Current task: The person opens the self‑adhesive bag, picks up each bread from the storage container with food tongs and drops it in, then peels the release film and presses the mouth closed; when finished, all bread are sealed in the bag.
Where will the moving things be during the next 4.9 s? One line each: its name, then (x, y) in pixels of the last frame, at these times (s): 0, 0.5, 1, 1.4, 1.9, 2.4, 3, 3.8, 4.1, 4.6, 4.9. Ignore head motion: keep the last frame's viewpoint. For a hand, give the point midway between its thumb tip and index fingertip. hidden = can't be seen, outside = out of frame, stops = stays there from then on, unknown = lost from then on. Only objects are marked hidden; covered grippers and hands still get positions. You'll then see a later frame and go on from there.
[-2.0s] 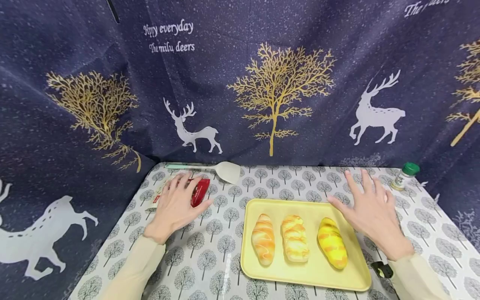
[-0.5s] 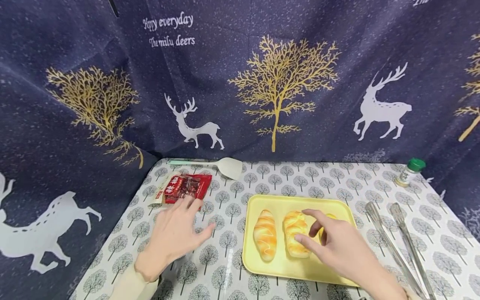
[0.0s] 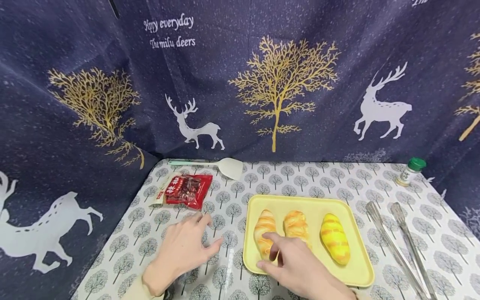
left hand: (215, 235) (218, 250) (219, 259) (219, 262) (218, 261) (220, 265) (220, 270) (213, 265) (222, 271) stops
right hand: (257, 251) (235, 264) (225, 272) (226, 268) stops

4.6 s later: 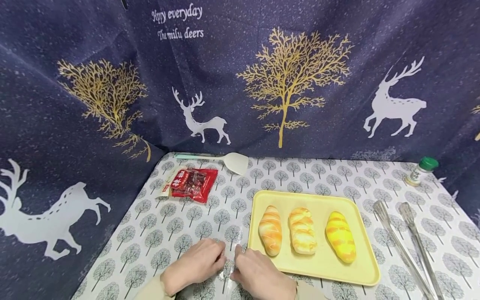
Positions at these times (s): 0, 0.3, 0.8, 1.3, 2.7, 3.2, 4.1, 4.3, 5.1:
clear plastic self-adhesive bag: (203, 272) (202, 272) (201, 273) (202, 274) (202, 267) (198, 264) stops
left hand: (223, 263) (224, 266) (222, 263) (222, 262) (213, 249) (204, 234) (207, 242) stops
right hand: (233, 263) (233, 264) (233, 263) (233, 263) (222, 270) (225, 272) (226, 271) (228, 271) (298, 256)

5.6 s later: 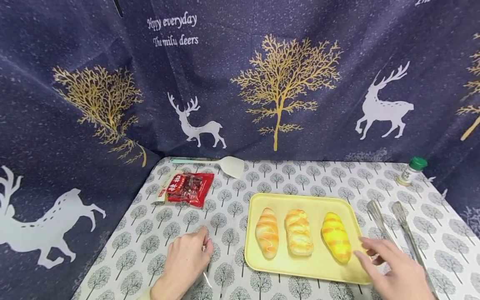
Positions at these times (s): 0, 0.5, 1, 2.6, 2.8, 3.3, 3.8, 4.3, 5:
metal food tongs: (400, 243) (400, 243) (398, 242) (384, 240) (363, 240) (322, 248) (292, 259) (287, 262) (286, 264)
right hand: (356, 246) (402, 241) (405, 249) (392, 257) (375, 254) (329, 264) (301, 272) (298, 278) (300, 286)

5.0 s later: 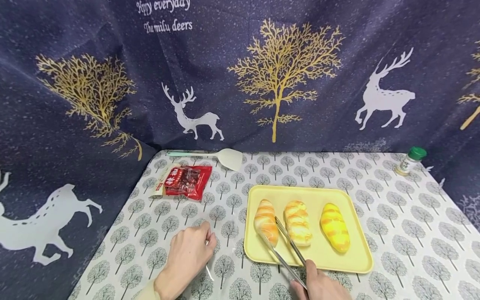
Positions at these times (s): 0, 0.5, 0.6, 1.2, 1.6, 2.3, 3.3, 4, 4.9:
clear plastic self-adhesive bag: (197, 257) (197, 257) (197, 257) (197, 256) (196, 257) (195, 257) (191, 249) (187, 246) (185, 243)
metal food tongs: (286, 257) (286, 256) (286, 255) (288, 250) (287, 249) (268, 264) (239, 254) (230, 251) (230, 248)
tapered orange-striped bread: (266, 223) (266, 223) (266, 222) (263, 218) (258, 218) (232, 241) (202, 232) (194, 229) (187, 229)
left hand: (209, 240) (210, 241) (210, 241) (210, 241) (209, 240) (209, 239) (217, 242) stops
right hand: (299, 277) (300, 277) (299, 276) (297, 274) (299, 274) (287, 286) (254, 270) (243, 267) (243, 264)

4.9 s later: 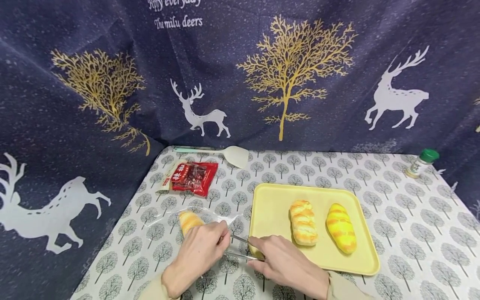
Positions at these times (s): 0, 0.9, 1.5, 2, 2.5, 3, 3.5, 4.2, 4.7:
metal food tongs: (235, 245) (231, 241) (231, 240) (232, 238) (248, 241) (281, 243) (309, 248) (327, 259) (326, 256)
left hand: (224, 238) (222, 236) (227, 237) (223, 233) (220, 230) stops
right hand: (248, 261) (245, 261) (241, 258) (244, 258) (267, 265) (294, 268) (321, 272) (339, 286) unknown

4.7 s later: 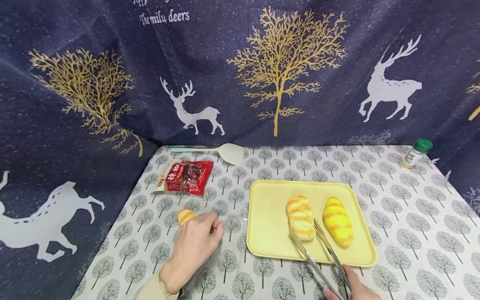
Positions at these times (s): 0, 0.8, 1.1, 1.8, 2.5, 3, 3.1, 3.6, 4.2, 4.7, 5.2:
metal food tongs: (324, 251) (322, 247) (326, 244) (296, 253) (259, 247) (244, 243) (243, 243) (242, 240) (245, 237) (239, 231) (235, 233)
tapered orange-striped bread: (188, 219) (188, 219) (188, 219) (188, 219) (188, 219) (187, 219) (185, 219) (183, 219) (178, 225) (185, 215) (180, 212)
wide pale orange-striped bread: (301, 217) (301, 215) (303, 213) (262, 223) (230, 226) (216, 218) (214, 218) (209, 218) (209, 223) (200, 215) (193, 219)
left hand: (215, 229) (217, 229) (217, 229) (217, 228) (217, 227) (220, 227) (220, 227) (217, 225) (219, 223) (228, 230) (232, 232)

